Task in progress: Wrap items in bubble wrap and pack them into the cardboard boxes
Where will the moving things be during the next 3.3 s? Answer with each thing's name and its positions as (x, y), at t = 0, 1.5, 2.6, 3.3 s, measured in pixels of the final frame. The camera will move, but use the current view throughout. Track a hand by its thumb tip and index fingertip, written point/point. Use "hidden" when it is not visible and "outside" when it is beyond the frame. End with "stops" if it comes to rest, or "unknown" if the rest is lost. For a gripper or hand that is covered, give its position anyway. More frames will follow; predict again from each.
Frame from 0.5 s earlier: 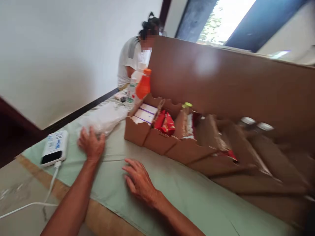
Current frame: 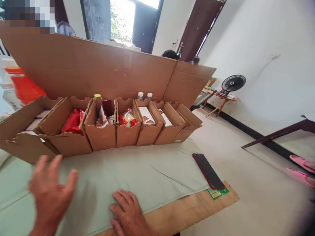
cardboard box with red and pink snack packets: (187, 123) (187, 123) (192, 156) (174, 158)
left hand: (75, 171)/(57, 155) (146, 182)/(147, 170) (144, 177)/(144, 166) (149, 191)/(143, 170)
right hand: (110, 225)/(109, 208) (210, 175)/(212, 169) (187, 159)/(185, 163) (203, 148)/(197, 146)

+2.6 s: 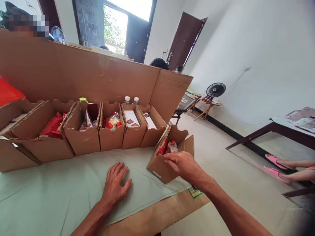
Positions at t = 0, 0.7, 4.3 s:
cardboard box with red and pink snack packets: (170, 155) (156, 158) hidden
left hand: (127, 178)/(127, 168) (128, 192)/(124, 171) outside
right hand: (165, 158)/(164, 162) (180, 147)/(176, 146) unknown

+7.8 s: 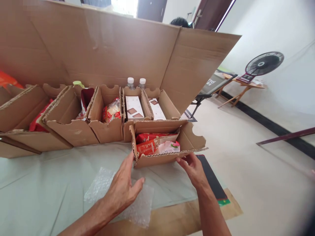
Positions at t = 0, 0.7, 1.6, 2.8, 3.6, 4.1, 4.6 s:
cardboard box with red and pink snack packets: (165, 144) (155, 143) stops
bubble wrap sheet: (120, 197) (122, 192) (96, 198) (92, 192) (94, 190) (91, 190) (99, 209)
left hand: (140, 176)/(137, 151) (93, 177)/(96, 166) (89, 175)/(93, 162) (78, 219)/(88, 204) (81, 203)/(88, 189) (74, 206)/(72, 185) (90, 208)/(94, 184)
right hand: (176, 156)/(176, 150) (169, 186)/(169, 179) (113, 225)/(109, 210) (102, 207)/(95, 204) (102, 203)/(99, 190) (101, 194)/(94, 191) (106, 220)/(112, 188)

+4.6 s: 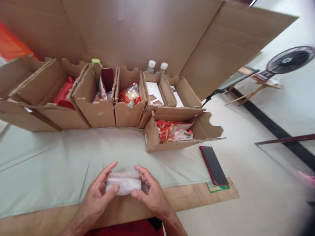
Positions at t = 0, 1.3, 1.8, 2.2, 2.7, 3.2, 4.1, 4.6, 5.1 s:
cardboard box with red and pink snack packets: (180, 131) (180, 131) (180, 131) (180, 131) (180, 131) (185, 137) (172, 162) (198, 152) (212, 154)
bubble wrap sheet: (124, 184) (172, 136) (165, 139) (165, 141) (165, 141) (158, 150) (143, 169) (179, 164) (205, 165)
right hand: (132, 192)/(133, 168) (175, 127)/(173, 131) (170, 135)/(169, 139) (167, 138)/(162, 139) (243, 153)/(236, 146) (198, 149)/(194, 141) (194, 178)/(194, 162) (238, 161)/(223, 145) (220, 186)/(213, 169)

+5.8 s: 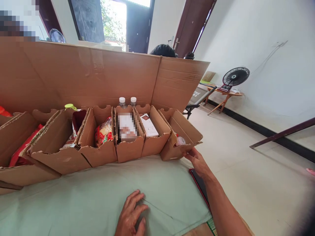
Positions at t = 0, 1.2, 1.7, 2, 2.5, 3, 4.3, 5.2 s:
cardboard box with red and pink snack packets: (178, 136) (172, 125) stops
cardboard box with white carton: (153, 130) (163, 168) (164, 209) (157, 201) (146, 189) (140, 165) (133, 160) (133, 160)
left hand: (140, 215)/(148, 208) (133, 212)/(134, 189) unknown
right hand: (182, 152)/(181, 145) (176, 198)/(170, 194) (226, 202)/(209, 191) unknown

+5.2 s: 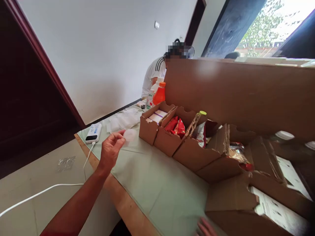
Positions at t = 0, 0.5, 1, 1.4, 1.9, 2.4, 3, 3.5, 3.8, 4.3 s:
bubble wrap sheet: (129, 136) (178, 235) (172, 222) (162, 214) outside outside outside outside outside (178, 208)
left hand: (124, 138)/(123, 141) (170, 214)/(161, 212) (162, 212)/(156, 197) (146, 198)/(145, 184) (157, 184)/(160, 174) (181, 214)/(175, 205) (158, 198)/(155, 189) (163, 185)/(162, 184) (180, 191)/(184, 178) (164, 219)/(168, 202)

